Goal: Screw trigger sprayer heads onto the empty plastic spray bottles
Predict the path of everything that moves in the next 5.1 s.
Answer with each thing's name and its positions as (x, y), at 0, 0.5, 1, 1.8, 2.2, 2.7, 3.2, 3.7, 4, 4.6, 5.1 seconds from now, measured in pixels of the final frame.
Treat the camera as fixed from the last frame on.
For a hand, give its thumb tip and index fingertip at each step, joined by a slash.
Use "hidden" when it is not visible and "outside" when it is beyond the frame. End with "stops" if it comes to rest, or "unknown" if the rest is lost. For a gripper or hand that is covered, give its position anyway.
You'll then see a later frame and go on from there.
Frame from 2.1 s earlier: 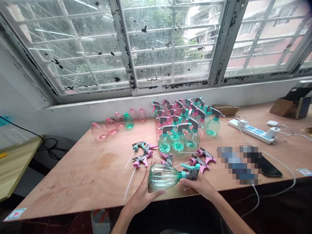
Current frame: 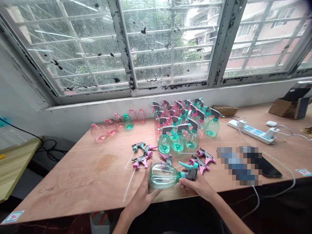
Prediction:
right hand: (179, 179)/(180, 174) (179, 178)/(182, 174) (178, 167)/(180, 168) (178, 168)/(181, 170) (177, 170)/(181, 171) stops

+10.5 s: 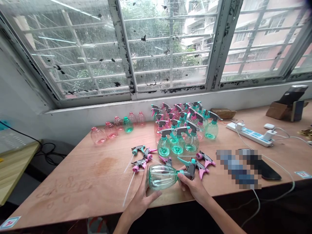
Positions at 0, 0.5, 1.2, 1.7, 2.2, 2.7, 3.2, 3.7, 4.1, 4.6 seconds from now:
left hand: (160, 189)/(146, 164) (161, 191)/(149, 164) (162, 199)/(153, 167) (161, 197)/(152, 167) stops

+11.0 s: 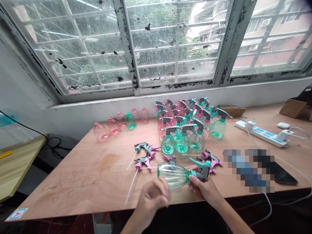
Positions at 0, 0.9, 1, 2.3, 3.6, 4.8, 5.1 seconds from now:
left hand: (164, 191)/(167, 193) (169, 186)/(157, 160) (169, 190)/(153, 159) (170, 199)/(158, 162) (171, 198)/(158, 162) (169, 195)/(159, 162) (168, 192)/(157, 161)

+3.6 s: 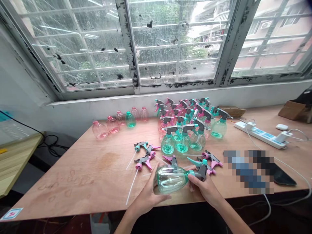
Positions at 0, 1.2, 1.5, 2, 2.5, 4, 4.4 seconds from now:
left hand: (171, 198)/(158, 161) (170, 195)/(160, 162) (169, 192)/(157, 160) (171, 197)/(157, 159) (171, 195)/(156, 160) stops

